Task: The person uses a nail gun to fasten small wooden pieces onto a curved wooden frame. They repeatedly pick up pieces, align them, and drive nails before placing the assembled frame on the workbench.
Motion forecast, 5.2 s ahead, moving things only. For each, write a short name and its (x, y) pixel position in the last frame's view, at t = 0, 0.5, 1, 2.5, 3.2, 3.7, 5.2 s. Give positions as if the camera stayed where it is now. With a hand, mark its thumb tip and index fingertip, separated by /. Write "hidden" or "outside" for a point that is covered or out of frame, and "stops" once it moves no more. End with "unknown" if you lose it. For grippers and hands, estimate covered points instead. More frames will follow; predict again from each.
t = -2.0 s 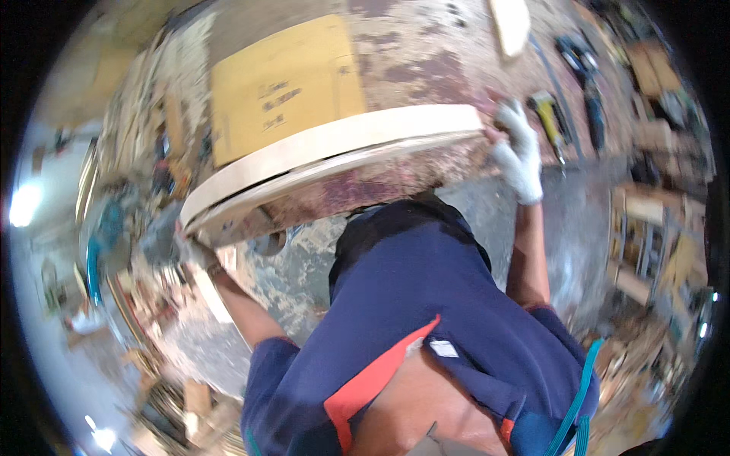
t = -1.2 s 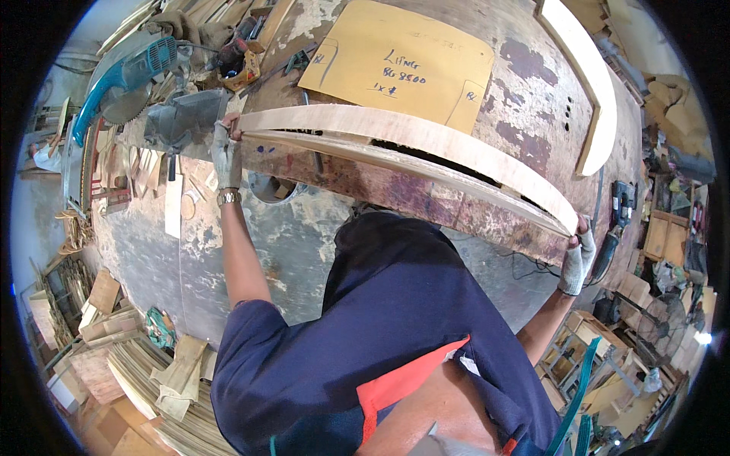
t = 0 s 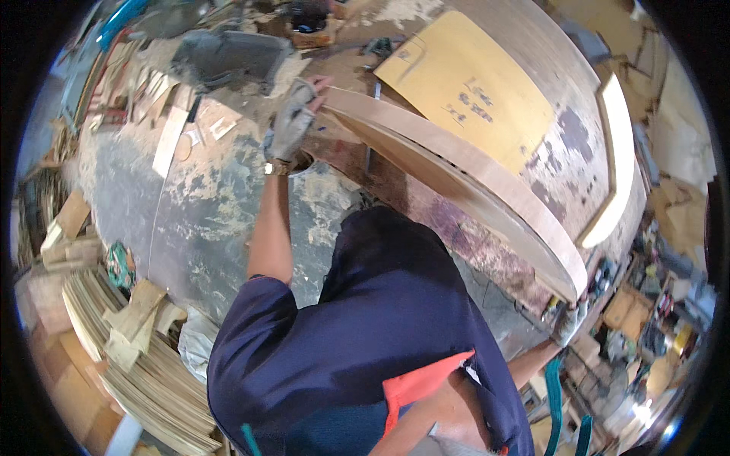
curved hollow wooden frame: (451, 188) (429, 189) (397, 145) (411, 173) (410, 167) (410, 153) (412, 159)
thin flexible plywood strip: (468, 156) (444, 174) (461, 157) (482, 209) (480, 214) (482, 202) (481, 213)
left hand: (323, 100)/(329, 80) (411, 102)/(385, 15) (551, 287)/(567, 272) (531, 276)/(535, 269) (529, 276)/(532, 268) stops
right hand: (574, 304)/(580, 288) (561, 294)/(568, 280) (555, 287)/(566, 272) (527, 273)/(520, 270) (526, 271)/(520, 266) (522, 274)/(520, 265) (551, 297)/(551, 294)

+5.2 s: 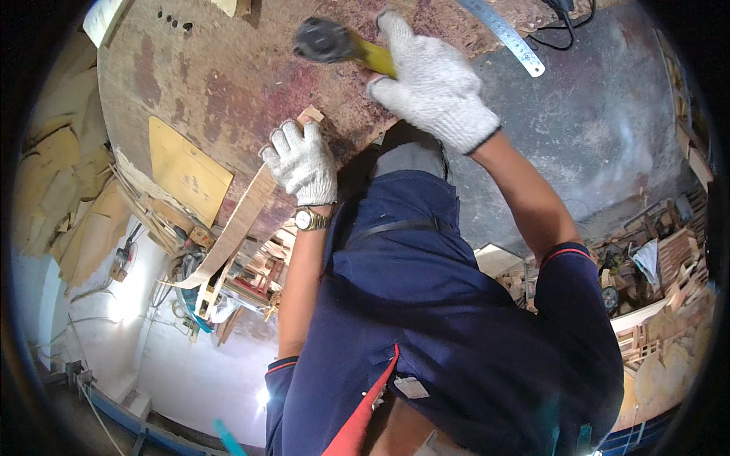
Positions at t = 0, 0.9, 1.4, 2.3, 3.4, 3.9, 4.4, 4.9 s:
curved hollow wooden frame: (228, 260) (235, 271) (237, 275) (203, 110) stops
thin flexible plywood strip: (248, 211) (256, 211) (260, 211) outside stops
yellow pneumatic nail gun: (365, 52) (370, 118) (364, 107) (422, 27) (249, 160) (260, 164) stops
left hand: (310, 138)/(306, 126) (315, 135)/(306, 122) (317, 134)/(307, 122) (359, 126)/(334, 116) (175, 213)/(176, 213) (169, 193)/(171, 194) (170, 192)/(173, 194) (162, 216)/(164, 213)
right hand: (368, 74)/(382, 49) (361, 124)/(362, 119) (355, 113)/(356, 109) (396, 69)/(394, 47) (232, 214)/(224, 200) (235, 214)/(226, 195) (234, 218)/(230, 202) (233, 218)/(229, 205)

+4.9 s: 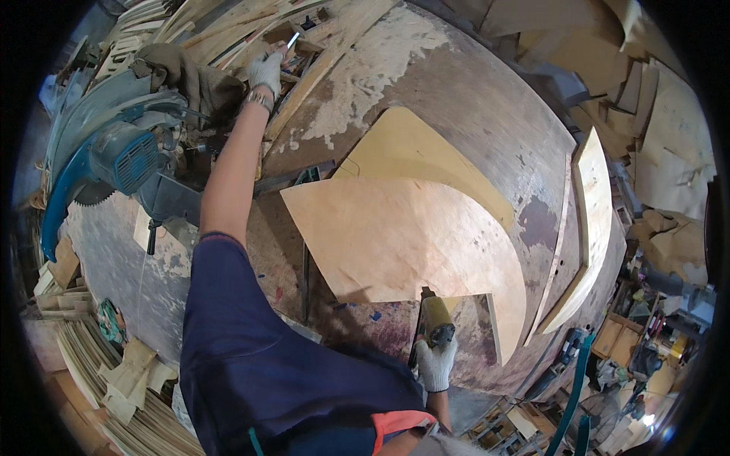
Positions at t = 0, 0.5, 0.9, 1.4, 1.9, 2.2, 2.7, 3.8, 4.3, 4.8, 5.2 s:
curved hollow wooden frame: (411, 239) (411, 239) (411, 239) (411, 239) (411, 239) (411, 239) (411, 239) (441, 203) (449, 231) (439, 265) (445, 370)
thin flexible plywood strip: (561, 245) (561, 245) (561, 245) (561, 245) (561, 245) (561, 245) (561, 245) (540, 240) (534, 229) stops
yellow pneumatic nail gun: (435, 324) (474, 327) (490, 359) (505, 369) (452, 361) (378, 349) (402, 354) (519, 376) stops
strip of metal staples: (291, 43) (431, 291) (481, 377) hidden hidden hidden hidden hidden hidden hidden hidden
left hand: (287, 47)/(288, 53) (423, 295)/(427, 292) (482, 384)/(479, 377) (501, 406)/(497, 402) (459, 383)/(460, 364) (362, 368)/(360, 348) (397, 380)/(396, 365) (300, 217)/(285, 221) (304, 224)/(283, 234) (330, 260)/(295, 253) (513, 408)/(517, 390)
right hand: (421, 339)/(431, 328) (476, 363)/(479, 342) (503, 404)/(502, 386) (517, 412)/(520, 397) (472, 388)/(459, 378) (393, 394)/(402, 365) (415, 401)/(420, 389) (525, 343)/(533, 337) (519, 269)/(511, 271) (511, 329)/(517, 323) (483, 392)/(503, 382)

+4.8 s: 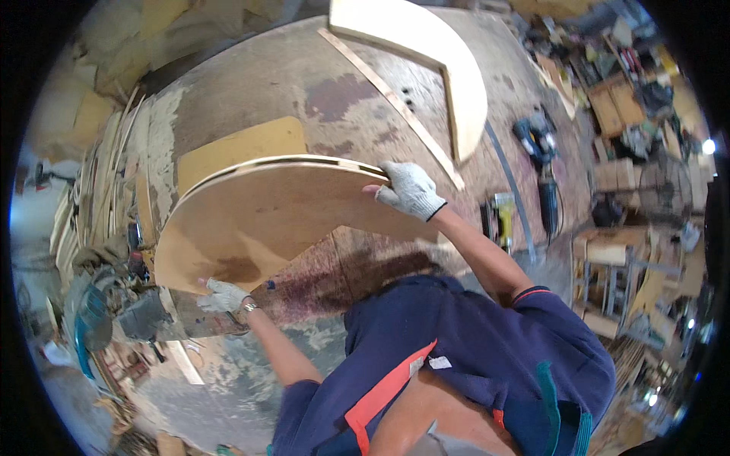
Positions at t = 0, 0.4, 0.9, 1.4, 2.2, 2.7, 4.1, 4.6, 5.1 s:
curved hollow wooden frame: (291, 205) (264, 271) (333, 265) (323, 266) (318, 254) (294, 264) (280, 275) (260, 252) (275, 256)
thin flexible plywood strip: (392, 100) (392, 100) (391, 111) (342, 178) (313, 266) (312, 250) (271, 256) (236, 235) (234, 251)
left hand: (206, 265)/(199, 279) (420, 264)/(399, 241) (399, 271)/(378, 262) (429, 250)/(424, 212) (421, 268)/(439, 250) (423, 257)/(436, 236) (344, 373)/(303, 345) (269, 399)/(193, 374) (238, 398)/(168, 347)
right hand: (374, 191)/(396, 181) (394, 274)/(406, 245) (450, 191)/(457, 184) (463, 239)/(457, 226) (446, 249)/(442, 246) (441, 240)/(438, 235) (444, 285)/(420, 232) (471, 255)/(431, 204) (470, 270)/(435, 217)

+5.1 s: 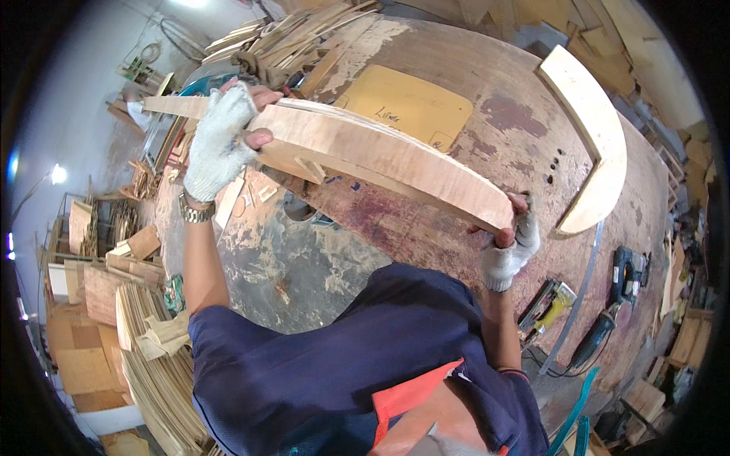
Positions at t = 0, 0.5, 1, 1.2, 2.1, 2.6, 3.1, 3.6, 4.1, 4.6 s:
curved hollow wooden frame: (371, 173) (381, 189) (418, 210) (420, 210) (441, 224) (445, 218) (450, 214) (462, 217) (455, 206) (397, 186)
thin flexible plywood strip: (348, 139) (371, 158) (412, 186) (416, 186) (420, 193) (437, 206) (444, 202) (458, 205) (449, 197) (384, 166)
yellow pneumatic nail gun: (550, 310) (550, 310) (550, 310) (550, 310) (550, 310) (550, 310) (550, 310) (550, 310) (547, 305) (549, 282)
left hand: (278, 141)/(274, 92) (343, 186)/(351, 117) (394, 201)/(419, 159) (397, 198)/(420, 156) (407, 221)/(466, 196) (410, 215)/(475, 213) (410, 211)/(475, 214) (423, 219)/(479, 230) (425, 210)/(480, 218) (446, 218)/(488, 219)
right hand: (505, 234)/(506, 193) (490, 232)/(492, 193) (469, 234)/(479, 201) (476, 231)/(484, 196) (454, 240)/(480, 204) (452, 240)/(480, 198) (492, 220)/(474, 200) (517, 230)/(517, 213) (543, 303)/(554, 311) (542, 281)/(548, 281)

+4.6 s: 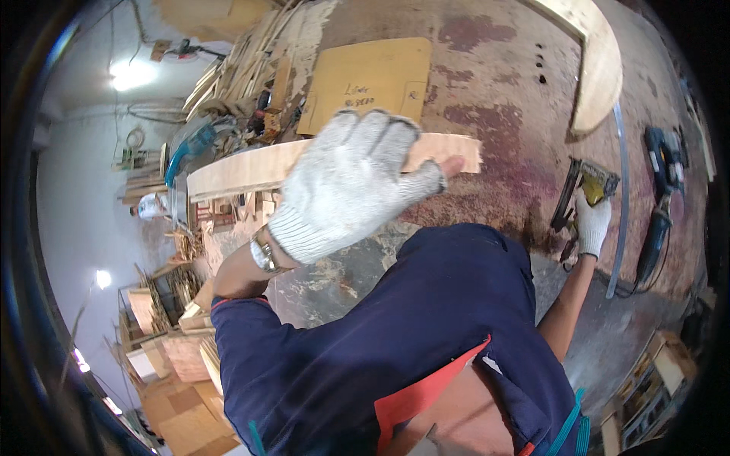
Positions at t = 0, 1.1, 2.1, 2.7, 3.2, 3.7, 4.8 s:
curved hollow wooden frame: (331, 171) (372, 165) (335, 181) (319, 188) (340, 196) (400, 195) (420, 186)
thin flexible plywood strip: (308, 160) (351, 139) (325, 168) (313, 175) (339, 183) (354, 176) (363, 175)
left hand: (401, 177)/(450, 158) (335, 171)/(339, 104) (300, 194)/(281, 138) (254, 195)/(238, 154) (229, 199)/(208, 155) (389, 229)/(424, 186) (401, 205)/(454, 188)
right hand: (579, 193)/(585, 191) (464, 166)/(462, 150) (495, 189)/(494, 178) (506, 194)/(504, 187) (483, 187)/(482, 176) (454, 202)/(457, 185) (448, 201)/(450, 178)

